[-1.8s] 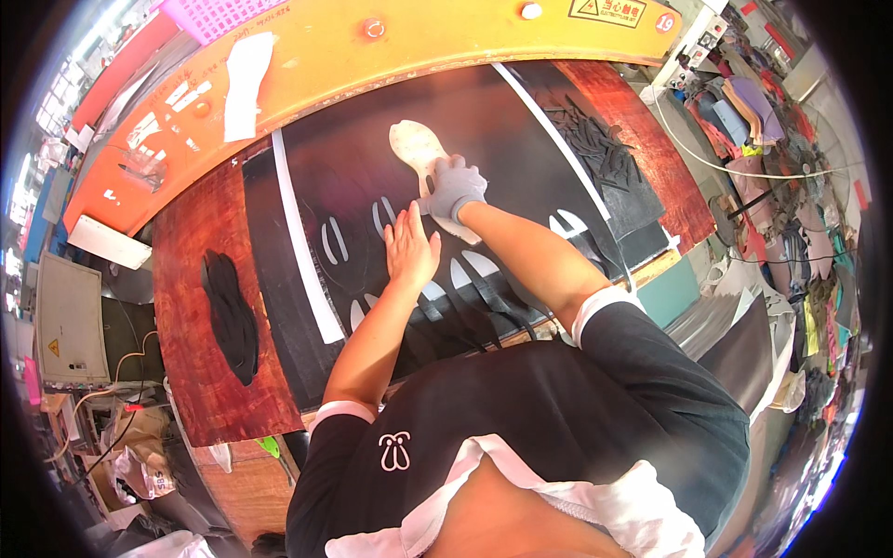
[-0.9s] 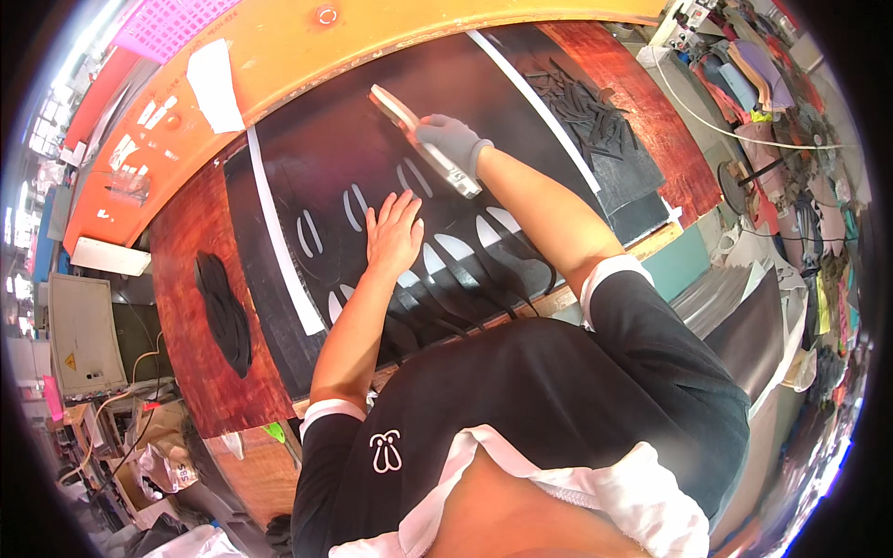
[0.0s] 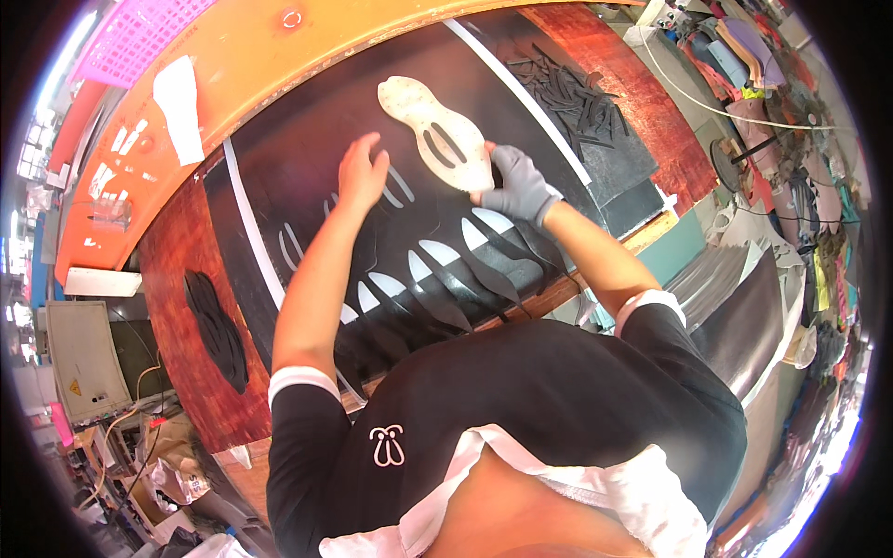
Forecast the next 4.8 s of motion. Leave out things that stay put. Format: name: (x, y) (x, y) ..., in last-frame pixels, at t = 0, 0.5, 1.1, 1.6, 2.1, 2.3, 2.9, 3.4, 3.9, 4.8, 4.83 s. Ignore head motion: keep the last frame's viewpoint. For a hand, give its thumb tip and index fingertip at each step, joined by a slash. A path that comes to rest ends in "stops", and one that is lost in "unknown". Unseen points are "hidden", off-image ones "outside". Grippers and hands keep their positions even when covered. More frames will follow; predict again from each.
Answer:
cream sole-shaped cutting die: (437, 134) (435, 132) (438, 131) (439, 124) (439, 124) (439, 124) (439, 124) (439, 124) (439, 124) (439, 124) (521, 288)
red wooden sliding cutting board: (398, 209) (398, 209) (398, 209) (398, 209) (392, 180) (380, 167) (461, 179) (473, 206) (435, 214) (464, 296) (464, 296)
left hand: (385, 158)/(375, 139) (386, 87)/(384, 81) (388, 85)/(386, 80) (353, 237)/(339, 207) (376, 351)/(371, 348) (370, 336)/(365, 345) (358, 339)/(355, 348) (362, 361)/(358, 368) (374, 374)/(367, 381) (498, 501)/(496, 506) (500, 503)/(499, 506)
right hand: (473, 196)/(485, 148) (478, 205)/(488, 157) (481, 201)/(491, 157) (582, 172)/(583, 163) (588, 228)/(597, 212) (580, 223)/(591, 209) (637, 173)/(624, 166) (585, 245)/(587, 243) (597, 254)/(599, 252) (596, 402)/(616, 370) (583, 405)/(604, 370)

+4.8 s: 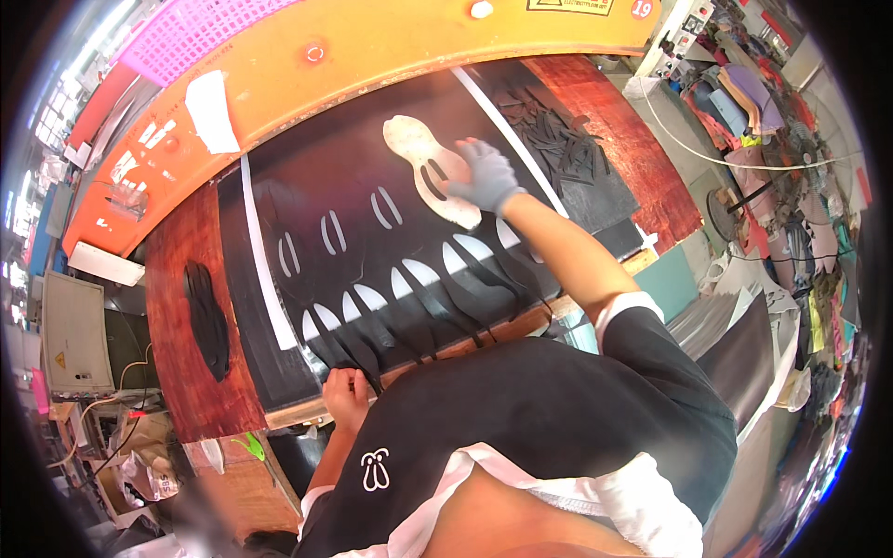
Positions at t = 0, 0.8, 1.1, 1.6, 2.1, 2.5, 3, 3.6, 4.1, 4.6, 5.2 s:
cream sole-shaped cutting die: (431, 170) (437, 169) (438, 167) (440, 162) (478, 135) (550, 132) (518, 144) (515, 138) stops
left hand: (356, 371)/(354, 377) (435, 227)/(415, 193) (437, 228)/(427, 196) (439, 223)/(445, 200) (432, 223)/(441, 207) (427, 223)/(437, 207) (428, 218)/(435, 203) (426, 214)/(433, 200) unknown
right hand: (450, 188)/(468, 148) (422, 188)/(438, 155) (426, 181)/(438, 150) (430, 169)/(441, 146) (495, 122)/(472, 113) (564, 119)/(548, 114) (557, 142)/(573, 131) (516, 129)/(526, 132) (515, 127)/(519, 129) (559, 127)/(566, 125) (522, 141)/(534, 127)

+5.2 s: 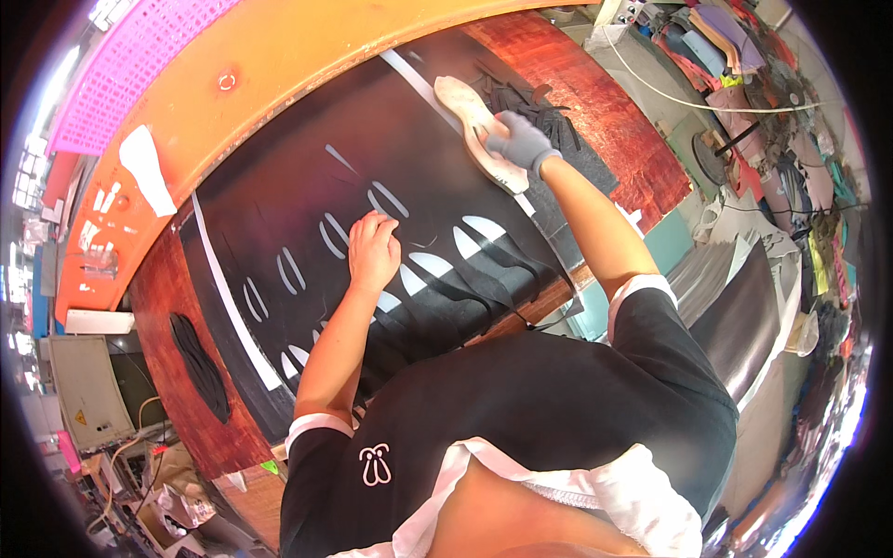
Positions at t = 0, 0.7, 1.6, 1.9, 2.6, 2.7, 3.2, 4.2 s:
cream sole-shaped cutting die: (480, 133) (479, 120) (434, 153) stops
black sheet with sole cutouts: (345, 229) (345, 229) (345, 229) (345, 229) (344, 231) (358, 230) (337, 237) (359, 246)
left hand: (389, 237)/(393, 224) (394, 235)/(398, 223) (391, 235)/(395, 223) (390, 237)/(393, 221) (360, 330)/(366, 315) (373, 333)/(384, 320) (403, 364)/(404, 356) (417, 338)/(411, 341)
right hand: (486, 143)/(500, 120) (466, 126)/(481, 106) (489, 199)/(499, 169) (504, 190)/(503, 174) (543, 251)/(547, 252) (543, 253)/(548, 255) (540, 274)/(540, 258) (565, 238)/(566, 234)

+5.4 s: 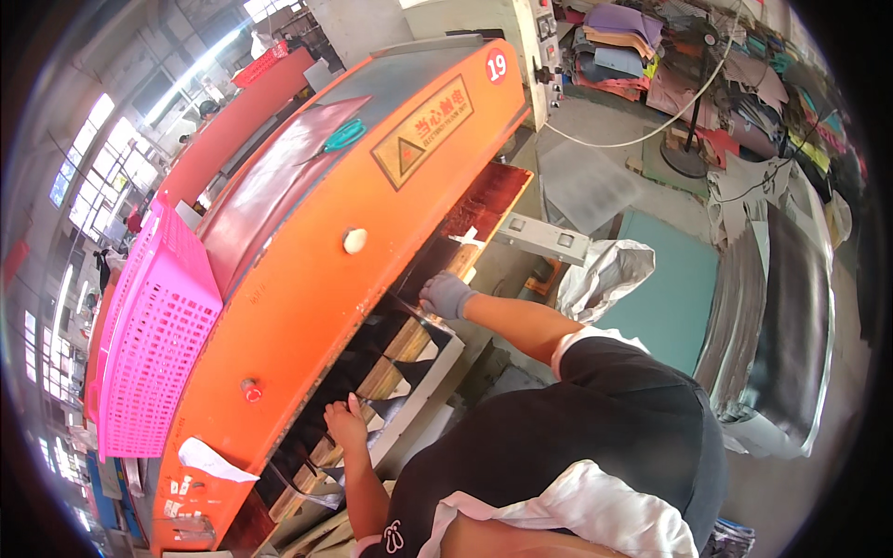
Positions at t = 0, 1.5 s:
red wooden sliding cutting board: (388, 342) (400, 436)
left hand: (353, 397)/(347, 408) (467, 424)/(438, 407)
right hand: (424, 305)/(429, 302) (437, 378)/(431, 335)

